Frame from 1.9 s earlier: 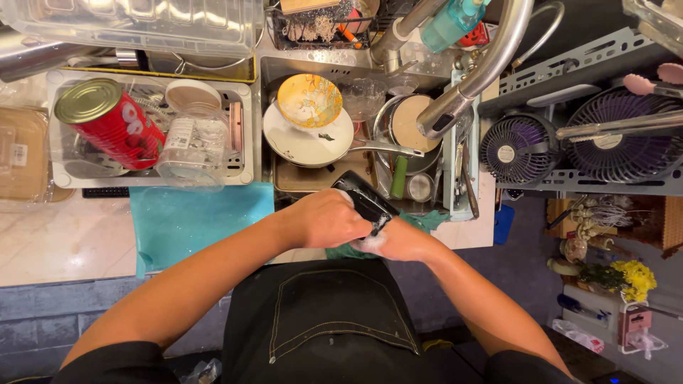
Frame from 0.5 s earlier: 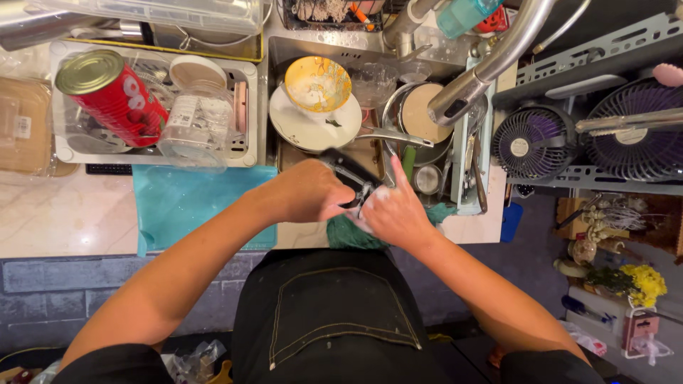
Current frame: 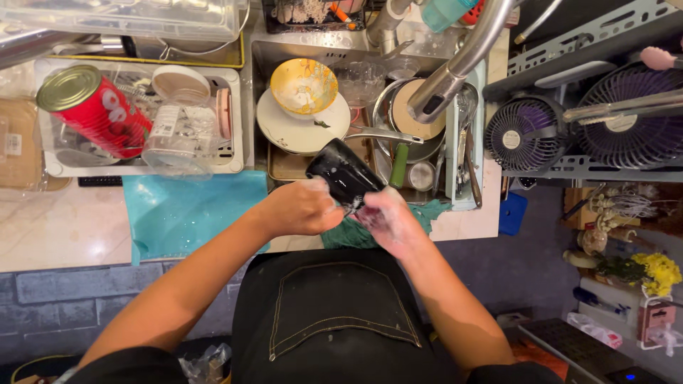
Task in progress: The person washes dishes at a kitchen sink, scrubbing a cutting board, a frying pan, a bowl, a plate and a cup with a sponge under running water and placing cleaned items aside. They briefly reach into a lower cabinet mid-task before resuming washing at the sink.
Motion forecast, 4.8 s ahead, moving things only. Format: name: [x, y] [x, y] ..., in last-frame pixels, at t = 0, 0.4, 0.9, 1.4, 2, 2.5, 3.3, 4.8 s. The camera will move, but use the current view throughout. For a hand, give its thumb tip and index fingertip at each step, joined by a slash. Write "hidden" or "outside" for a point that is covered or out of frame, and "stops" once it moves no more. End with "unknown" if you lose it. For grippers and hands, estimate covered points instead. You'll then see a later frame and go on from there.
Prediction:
black mug: [345, 174] [364, 198] [345, 165] [311, 185] [293, 180] [307, 183] [374, 137] [393, 121]
purple scrubbing cloth: [368, 215] [358, 208] [346, 200] [342, 53] [336, 40] stops
left hand: [329, 215]/[333, 214] [337, 201]/[333, 203] [349, 197]/[327, 202] [300, 204]/[295, 204] [282, 192]/[272, 207] [294, 195]/[290, 208] [361, 98]/[363, 107] [415, 89]/[391, 91]
right hand: [371, 193]/[364, 188] [410, 170]/[382, 160] [356, 174]/[345, 167] [367, 43]/[354, 36] [406, 64]/[401, 68] [377, 101]/[384, 113] [405, 109]/[385, 99] [418, 90]/[395, 84]

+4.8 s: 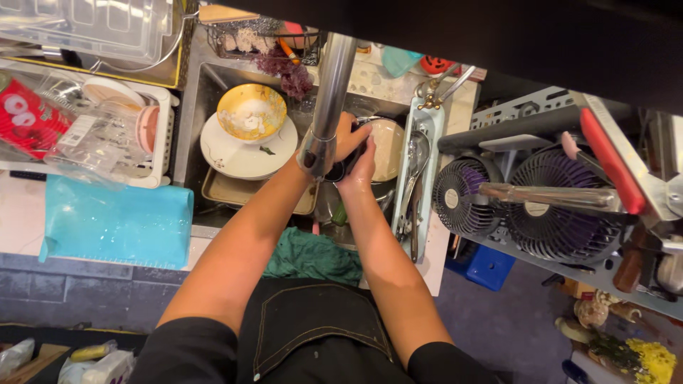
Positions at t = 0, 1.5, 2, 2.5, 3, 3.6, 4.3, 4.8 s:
black mug: [345, 158] [296, 161] [294, 176] [305, 176] [345, 146] [305, 186] [313, 160] [290, 120]
left hand: [367, 130]/[350, 128] [308, 156]/[288, 120] [264, 149]/[292, 144] [302, 151]/[300, 142] [343, 141]/[358, 123] [318, 191]/[316, 148] [321, 176]/[326, 134] [320, 146]/[329, 124]
right hand: [372, 132]/[351, 122] [316, 116]/[300, 105] [294, 128]/[281, 126] [296, 137]/[303, 149] [373, 180]/[370, 193] [361, 192]/[360, 205] [370, 201]/[369, 213] [371, 201]/[368, 213]

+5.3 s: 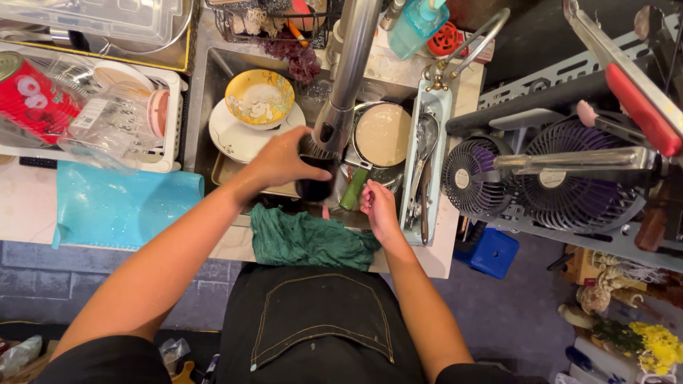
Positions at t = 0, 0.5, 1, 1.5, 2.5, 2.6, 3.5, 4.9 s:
black mug: [316, 171] [354, 131] [303, 118] [262, 129] [330, 122] [344, 130] [355, 157] [337, 144]
left hand: [326, 177]/[318, 137] [356, 156]/[325, 111] [321, 145]/[333, 125] [290, 147]/[295, 125] [353, 155]/[369, 140] [346, 151]/[363, 137] [363, 175]/[334, 132] [326, 170]/[342, 139]
right hand: [370, 182]/[368, 193] [390, 174]/[369, 173] [428, 163]/[385, 135] [370, 114]/[317, 106] [377, 164]/[375, 178] [376, 173]/[373, 186] [378, 183]/[375, 196] [323, 167]/[321, 159]

